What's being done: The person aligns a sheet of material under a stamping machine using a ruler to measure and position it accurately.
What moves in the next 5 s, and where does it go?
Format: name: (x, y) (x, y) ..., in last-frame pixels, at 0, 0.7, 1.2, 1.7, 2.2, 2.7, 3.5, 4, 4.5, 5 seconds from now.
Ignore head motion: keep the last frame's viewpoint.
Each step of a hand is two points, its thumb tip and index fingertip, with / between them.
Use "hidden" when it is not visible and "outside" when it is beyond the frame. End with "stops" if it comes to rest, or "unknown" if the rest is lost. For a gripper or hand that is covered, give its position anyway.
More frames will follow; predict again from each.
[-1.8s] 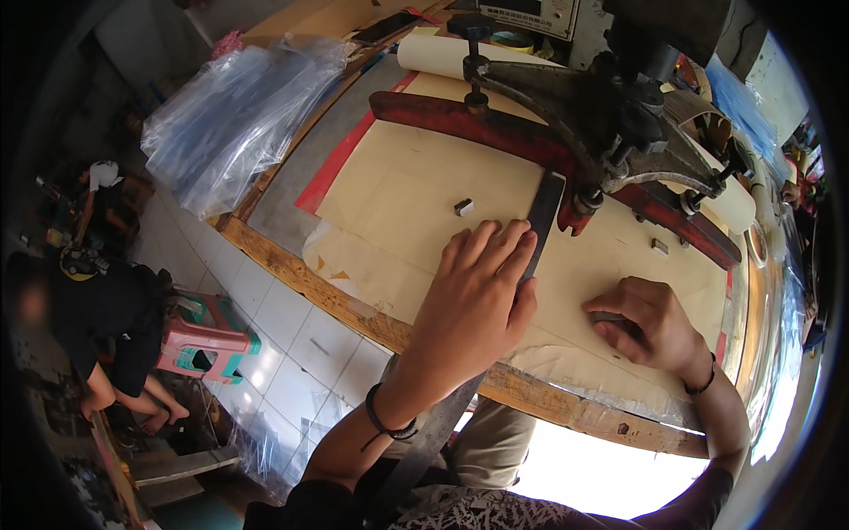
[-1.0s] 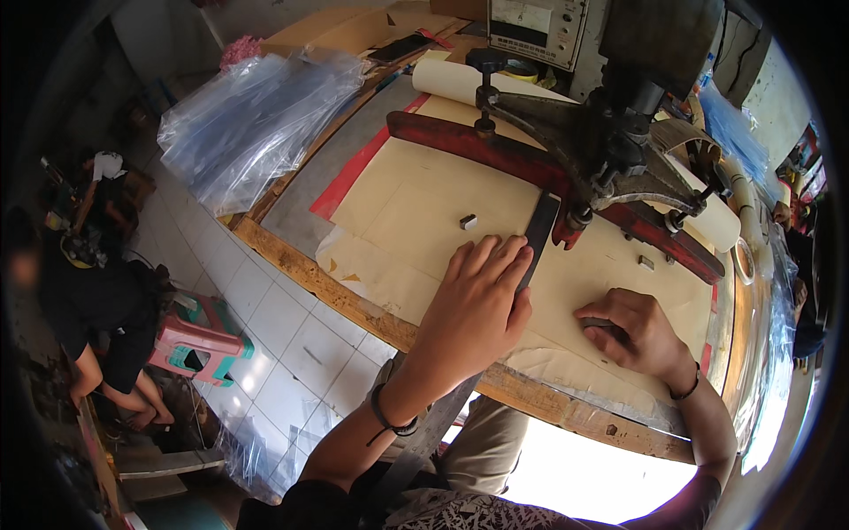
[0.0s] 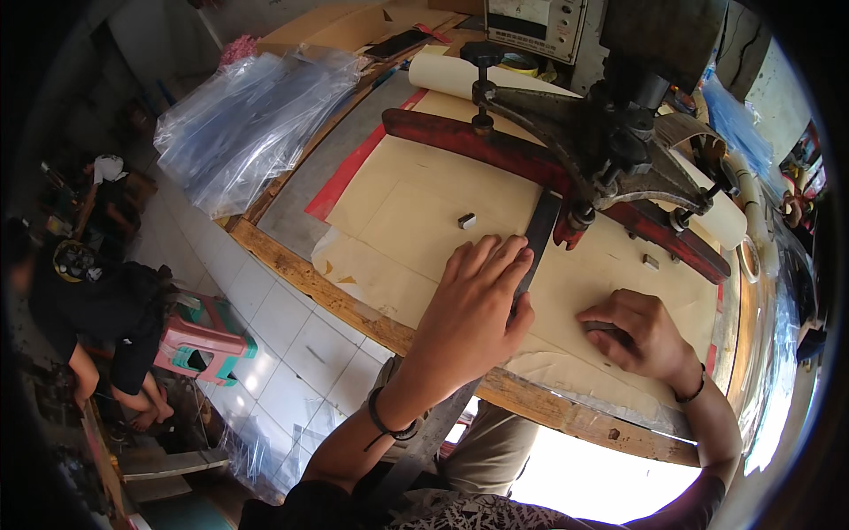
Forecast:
long steel ruler: (475, 376) (474, 377) (472, 377) (479, 358) (491, 322) (470, 333) (479, 336) (485, 339) (489, 337) (487, 346)
short flat metal bar: (601, 326) (601, 325) (599, 324) (602, 327) (599, 334) (589, 337) (596, 337) (590, 333) (605, 312) (602, 269)
left hand: (521, 296)/(522, 256) (519, 296)/(522, 254) (520, 297)/(524, 251) (521, 288)/(527, 242) (506, 302)/(532, 225) (484, 319)/(513, 221) (493, 319)/(530, 217) (504, 323)/(531, 222) stops
right hand: (593, 340)/(585, 322) (591, 340)/(585, 321) (591, 339)/(585, 321) (592, 339)/(584, 319) (588, 339)/(583, 320) (582, 346)/(576, 324) (586, 349)/(580, 326) (578, 346)/(575, 323) (586, 325)/(595, 297) (596, 283)/(602, 263)

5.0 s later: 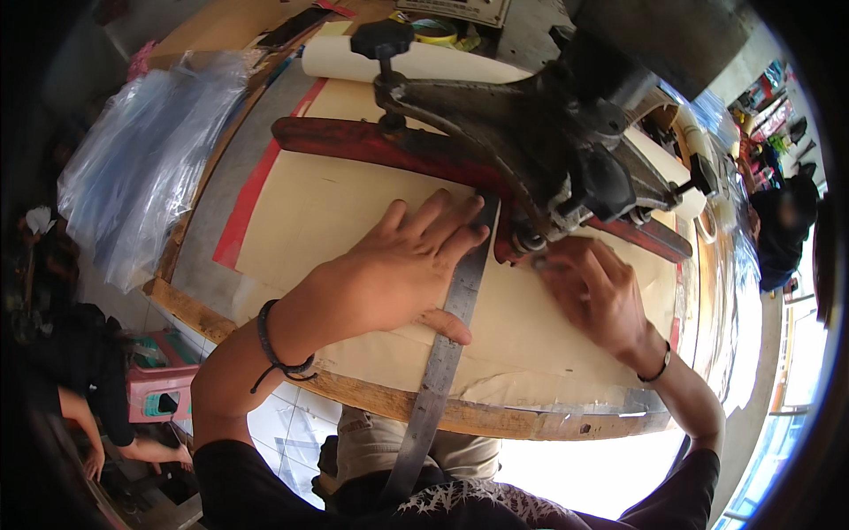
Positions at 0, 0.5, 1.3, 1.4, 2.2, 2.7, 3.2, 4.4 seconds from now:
short flat metal bar: (554, 265) (519, 230) hidden hidden hidden (523, 217) (537, 219) (541, 223)
left hand: (458, 338)/(470, 221) (439, 340)/(443, 229) (452, 335)/(464, 216) (454, 335)/(467, 216) (472, 335)/(479, 225) (469, 342)/(477, 232) stops
right hand: (549, 279)/(554, 260) (549, 265)/(536, 223) (545, 250)/(544, 233) (544, 249)/(543, 233) (547, 242)/(545, 211) (555, 245)/(547, 209) (564, 257)/(565, 221) (575, 259)/(572, 219)

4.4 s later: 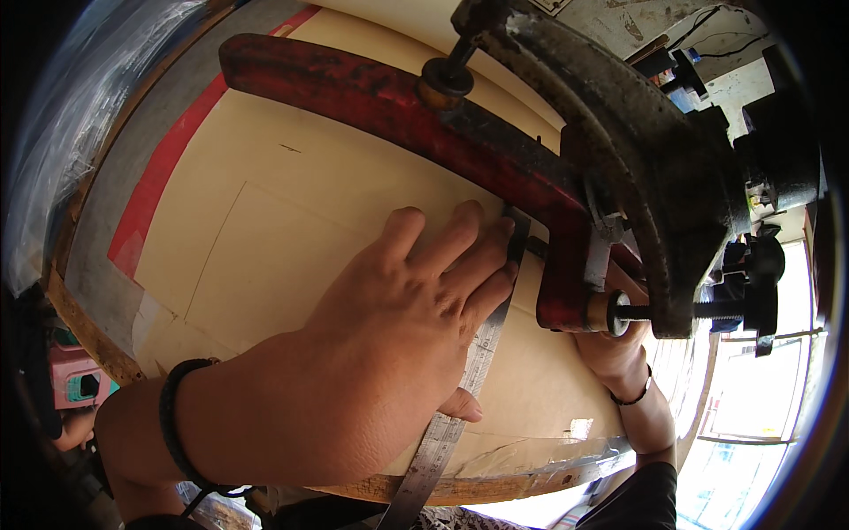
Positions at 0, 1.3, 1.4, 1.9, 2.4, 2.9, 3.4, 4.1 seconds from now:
long steel ruler: (442, 433) (437, 433) (428, 422) (377, 404) (358, 384) (378, 391) (395, 401) (392, 390)
short flat metal bar: (539, 248) (533, 250) (519, 238) (524, 234) (532, 237) (537, 240) hidden hidden
left hand: (467, 403)/(490, 259) (456, 396)/(486, 261) (445, 388)/(481, 251) (407, 367)/(447, 224) (417, 343)/(454, 188) (437, 354)/(467, 211) (458, 366)/(486, 217) (438, 348)/(475, 186)
right hand: (566, 293)/(583, 254) (556, 297)/(568, 253) (553, 298)/(549, 256) (556, 292)/(543, 252) (531, 301)/(535, 252) (526, 304)/(540, 253) (536, 306)/(549, 253) (540, 302)/(560, 243)

